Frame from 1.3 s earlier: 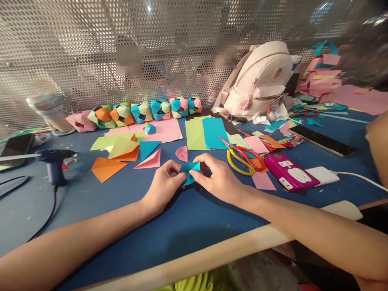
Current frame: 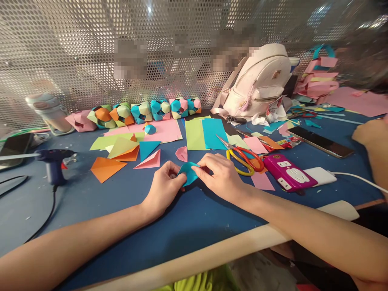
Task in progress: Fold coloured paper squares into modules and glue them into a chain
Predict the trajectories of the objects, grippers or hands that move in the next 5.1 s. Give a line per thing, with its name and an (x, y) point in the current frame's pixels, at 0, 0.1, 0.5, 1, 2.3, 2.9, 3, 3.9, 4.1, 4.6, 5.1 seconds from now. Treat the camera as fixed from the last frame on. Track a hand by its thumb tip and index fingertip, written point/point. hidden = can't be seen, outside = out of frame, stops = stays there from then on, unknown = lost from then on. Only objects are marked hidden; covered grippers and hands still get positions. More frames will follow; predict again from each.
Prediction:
small blue folded paper module: (189, 173) (188, 173) (186, 175) (190, 173) (189, 179) (190, 178) (190, 179) stops
left hand: (187, 175)/(181, 177) (187, 175)/(180, 177) (185, 176)/(180, 177) (186, 174)/(181, 176) (190, 175)/(182, 177) (190, 176)/(182, 176) (190, 175)/(182, 176) (193, 176)/(185, 177) (193, 177)/(184, 177) (189, 180)/(186, 179) (187, 171)/(188, 175)
right hand: (195, 165)/(201, 173) (194, 168)/(197, 173) (197, 174)/(190, 178) (196, 157)/(190, 166) (188, 171)/(188, 175) (189, 170)/(185, 175) (189, 171)/(185, 175) (192, 170)/(191, 178) (192, 172)/(190, 178) (194, 174)/(198, 182) (196, 172)/(200, 181)

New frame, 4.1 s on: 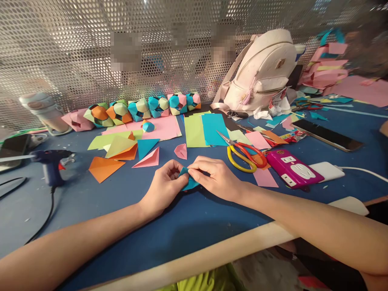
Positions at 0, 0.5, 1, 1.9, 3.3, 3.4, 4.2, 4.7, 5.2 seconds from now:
left hand: (192, 175)/(183, 175) (188, 179)/(185, 177) (186, 170)/(187, 174) (186, 172)/(186, 172) (187, 170)/(188, 175) (187, 173)/(187, 175) (186, 181)/(188, 179) (186, 175)/(185, 178) (189, 175)/(188, 181)
right hand: (191, 171)/(189, 177) (193, 172)/(198, 181) (195, 171)/(200, 179) (196, 170)/(200, 178) (192, 175)/(200, 182) (194, 176)/(201, 182) (192, 176)/(201, 184) (192, 177)/(201, 184) (195, 179)/(204, 186)

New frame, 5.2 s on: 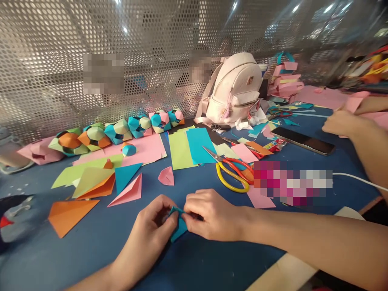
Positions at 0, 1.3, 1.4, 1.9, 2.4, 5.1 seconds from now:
left hand: (176, 212)/(175, 219) (170, 222)/(169, 221) (172, 220)/(173, 221) (174, 211)/(171, 211) (174, 209)/(177, 213) unknown
right hand: (184, 215)/(196, 224) (183, 238)/(194, 235) (183, 235)/(195, 234) (185, 212)/(195, 220) (180, 211)/(191, 220) (191, 225)/(187, 225)

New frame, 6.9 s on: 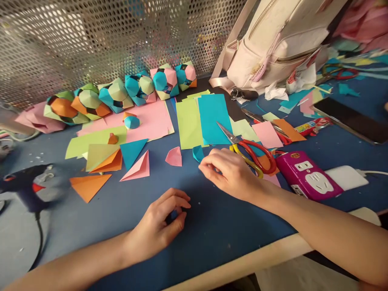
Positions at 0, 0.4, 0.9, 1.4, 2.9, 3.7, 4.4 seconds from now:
small pink folded paper module: (174, 157) (174, 157) (175, 159) (186, 175) (194, 198) stops
left hand: (180, 210)/(190, 211) (180, 210)/(190, 209) (170, 155)/(173, 163) (182, 171)/(181, 175) (190, 186)/(189, 191) stops
right hand: (202, 166)/(206, 173) (191, 191)/(196, 190) (190, 191)/(194, 190) (194, 168)/(198, 177) (199, 189)/(202, 194) (199, 188)/(199, 190) (198, 187)/(200, 191)

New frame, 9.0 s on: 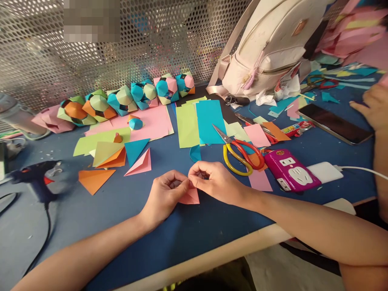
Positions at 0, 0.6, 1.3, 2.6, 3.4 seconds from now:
small pink folded paper module: (190, 195) (189, 180) (186, 184) stops
left hand: (191, 179)/(188, 186) (190, 176)/(188, 176) (186, 179)/(184, 182) (187, 174)/(186, 177) (186, 171)/(190, 173)
right hand: (191, 179)/(192, 182) (193, 169)/(195, 173) (190, 176)/(191, 181) (191, 172)/(193, 182) (191, 172)/(196, 180)

